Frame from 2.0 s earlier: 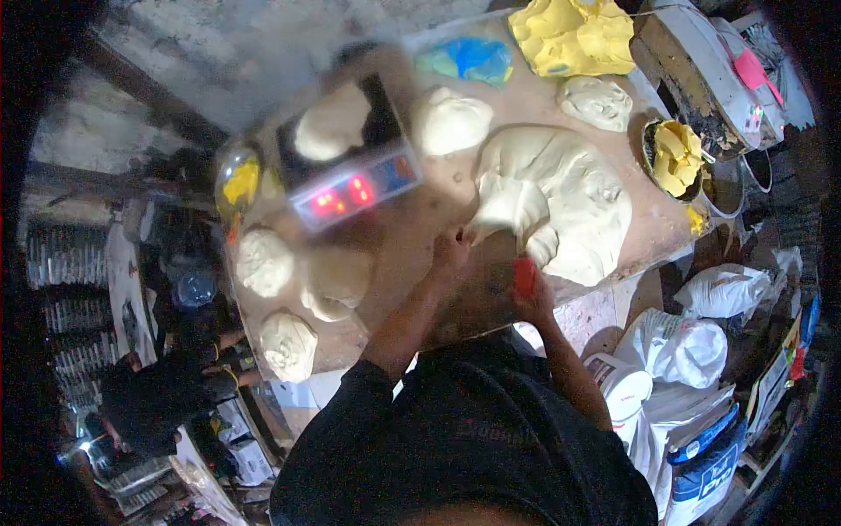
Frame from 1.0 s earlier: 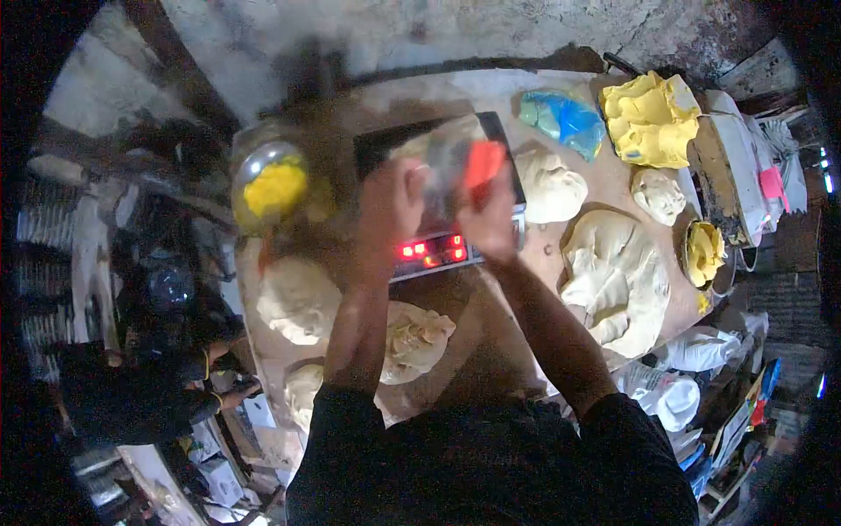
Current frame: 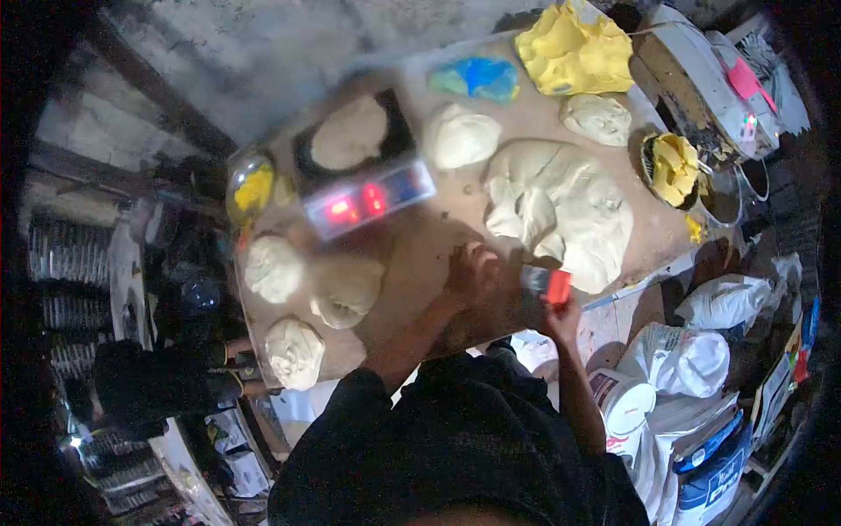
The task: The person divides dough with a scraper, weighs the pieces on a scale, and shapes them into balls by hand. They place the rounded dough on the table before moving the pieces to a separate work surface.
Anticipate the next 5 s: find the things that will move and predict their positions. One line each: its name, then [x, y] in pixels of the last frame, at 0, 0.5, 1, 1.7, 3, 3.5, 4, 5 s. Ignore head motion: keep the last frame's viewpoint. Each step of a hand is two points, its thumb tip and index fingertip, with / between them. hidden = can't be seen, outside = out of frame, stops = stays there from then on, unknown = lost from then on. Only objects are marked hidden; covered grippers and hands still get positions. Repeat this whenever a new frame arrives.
dough scraper with red handle: [545, 284] [512, 279] stops
portion of pale dough: [348, 133] [348, 133] [348, 133] [348, 133] [348, 133] [356, 128] [456, 190] [430, 246]
left hand: [495, 265]/[489, 251] [272, 201]/[269, 199] [299, 219]/[297, 219] [278, 236]/[273, 235] [295, 252]/[285, 247] [325, 173]/[304, 156] [347, 171]/[337, 152] [320, 257]/[303, 237]
right hand: [550, 297]/[562, 285] [505, 245]/[508, 243] [543, 179]/[553, 168] [324, 151]/[309, 106] [398, 237]/[400, 229] [325, 146]/[323, 127] [465, 165]/[454, 161] [424, 203]/[425, 185]

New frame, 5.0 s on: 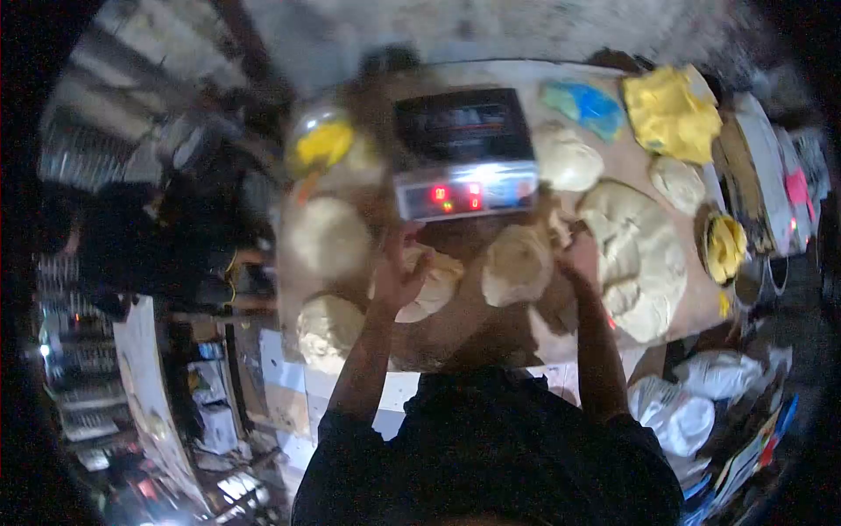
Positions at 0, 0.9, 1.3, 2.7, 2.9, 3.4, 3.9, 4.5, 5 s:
dough scraper with red handle: [588, 313] [588, 313] [588, 313] [588, 313] [588, 313] [591, 308] [623, 311] [663, 314] [635, 324]
pastry brush with orange handle: [306, 187] [319, 182] [480, 115] [335, 119] [334, 151] hidden hidden hidden hidden
portion of pale dough: hidden hidden hidden hidden hidden hidden hidden [604, 308] [560, 322]
left hand: [434, 249]/[420, 221] [316, 235]/[312, 226] [329, 272]/[325, 268] [318, 246]/[316, 243] [319, 255]/[317, 254] [475, 252]/[467, 245] [665, 343]/[681, 328] [614, 342]/[616, 334] [558, 371]/[561, 337]
right hand: [553, 225]/[556, 207] [330, 196]/[323, 183] [504, 113]/[504, 112] [358, 111]/[358, 110] [348, 146]/[349, 148] [568, 316]/[597, 297] [581, 329]/[598, 320] [657, 322]/[665, 308] [629, 331]/[636, 313]

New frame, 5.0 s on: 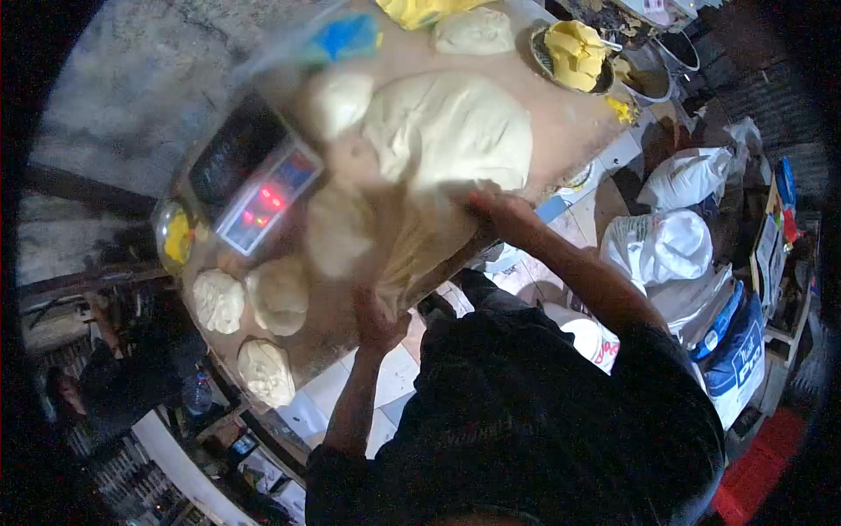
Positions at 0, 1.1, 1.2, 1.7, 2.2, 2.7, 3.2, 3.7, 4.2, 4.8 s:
dough scraper with red handle: [476, 200] [370, 196] [353, 204] [453, 200] [525, 204] [387, 168] [380, 173] [351, 202] [480, 202] [439, 212]
portion of pale dough: [420, 243] [258, 169] [224, 159] stops
left hand: [416, 299]/[385, 268] [221, 186]/[165, 166] [210, 149]/[175, 125] [226, 142]/[203, 129] [435, 164]/[426, 175] [412, 218]/[410, 216] [388, 225]/[391, 221] [196, 154]/[205, 148] [440, 206]/[425, 201] [429, 237]/[425, 235]
right hand: [485, 208]/[478, 186] [416, 204]/[405, 186] [403, 215]/[402, 190] [482, 213]/[495, 188] [527, 208]/[543, 188] [416, 177]/[404, 161] [424, 185]/[426, 160] [390, 201]/[388, 178] [490, 208]/[498, 189] [449, 217]/[450, 194]

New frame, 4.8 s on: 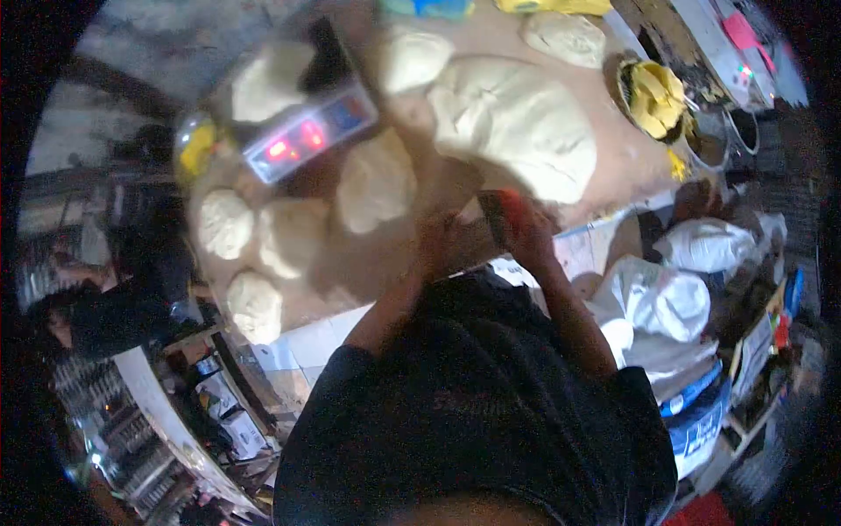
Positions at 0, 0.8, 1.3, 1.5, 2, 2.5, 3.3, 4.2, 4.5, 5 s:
dough scraper with red handle: [499, 214] [455, 204] [484, 209] [443, 216] [455, 215] [455, 215] [455, 215] [455, 215] [455, 215] [448, 209]
portion of pale dough: [271, 82] [271, 82] [271, 82] [271, 82] [271, 82] [286, 70] [578, 177] [620, 160] [640, 152] [634, 161]
left hand: [462, 222]/[457, 218] [301, 60]/[259, 54] [359, 221]/[331, 190] [318, 262]/[290, 236] [220, 253]/[204, 243] [236, 123]/[219, 120] [596, 178]/[615, 131] [614, 163]/[636, 140] [420, 246]/[414, 223] [354, 262]/[345, 245]
right hand: [498, 216]/[506, 194] [463, 203]/[477, 189] [476, 215]/[490, 183] [449, 219]/[456, 181] [423, 92]/[419, 78] [253, 91]/[242, 74] [627, 167]/[630, 131] [628, 172]/[656, 166] [656, 159]/[669, 160] [470, 218]/[485, 201]

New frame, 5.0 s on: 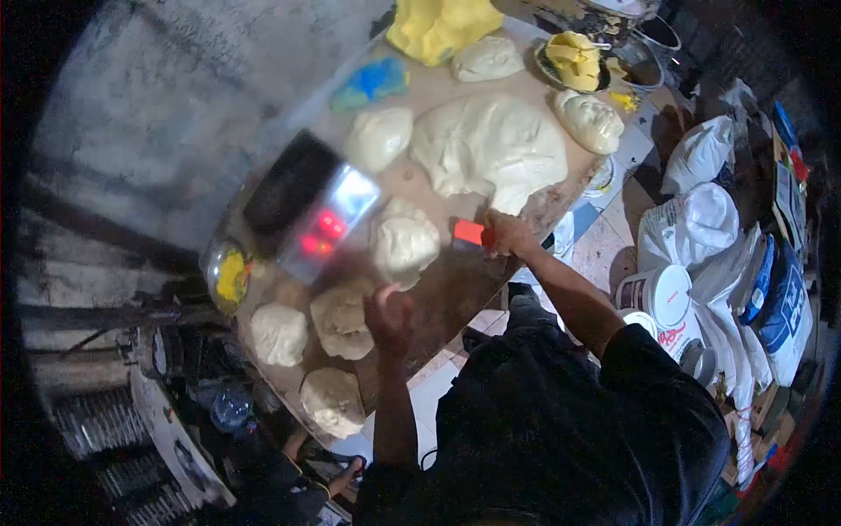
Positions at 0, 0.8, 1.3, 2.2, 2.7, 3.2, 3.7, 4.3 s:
dough scraper with red handle: [469, 237] [517, 171] [512, 190] [453, 191] [501, 189] [514, 207] [502, 196] [423, 167]
portion of pale dough: hidden [493, 198] [480, 221] [470, 236] [281, 173] [287, 184] stops
left hand: [410, 294]/[396, 283] [509, 207]/[509, 195] [499, 281]/[474, 256] [456, 247]/[441, 212] [281, 173]/[265, 156] [437, 204]/[435, 204] [451, 206]/[445, 204] [321, 160]/[324, 159]
right hand: [490, 234]/[494, 214] [530, 177]/[527, 157] [530, 197]/[519, 174] [464, 183]/[439, 180] [494, 206]/[504, 183] [510, 208]/[514, 189] [510, 196]/[503, 178] [422, 174]/[409, 158]

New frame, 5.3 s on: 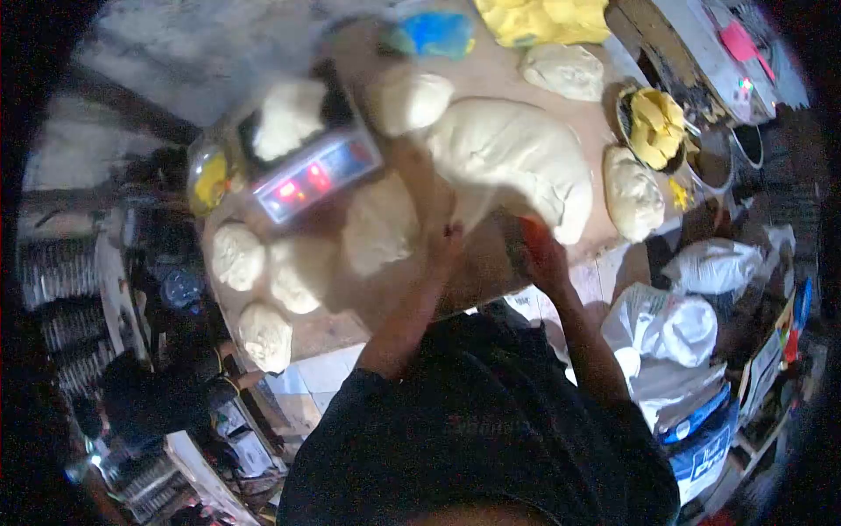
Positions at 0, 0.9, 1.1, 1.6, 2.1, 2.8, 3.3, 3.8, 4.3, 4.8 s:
dough scraper with red handle: [526, 239] [459, 191] [501, 212] [548, 249] [522, 208] [311, 179] [614, 216] [508, 253] [520, 270] [520, 270]
large mass of pale dough: [515, 158] [515, 158] [515, 158] [515, 158] [515, 158] [515, 158] [515, 158] [515, 158] [507, 157] [535, 175]
left hand: [460, 216]/[461, 222] [257, 122]/[256, 125] [408, 204]/[404, 205] [469, 213]/[468, 217] [303, 171]/[307, 168] [223, 161]/[219, 161] [504, 183]/[488, 156] [368, 226]/[359, 214] [426, 151]/[414, 137] [537, 222]/[526, 185]
right hand: [522, 241]/[525, 218] [453, 200]/[446, 174] [481, 214]/[497, 201] [547, 246]/[563, 233] [503, 215]/[517, 198] [289, 175]/[291, 158] [609, 218]/[632, 209] [500, 246]/[519, 221] [489, 95]/[494, 92] [564, 168]/[556, 159]

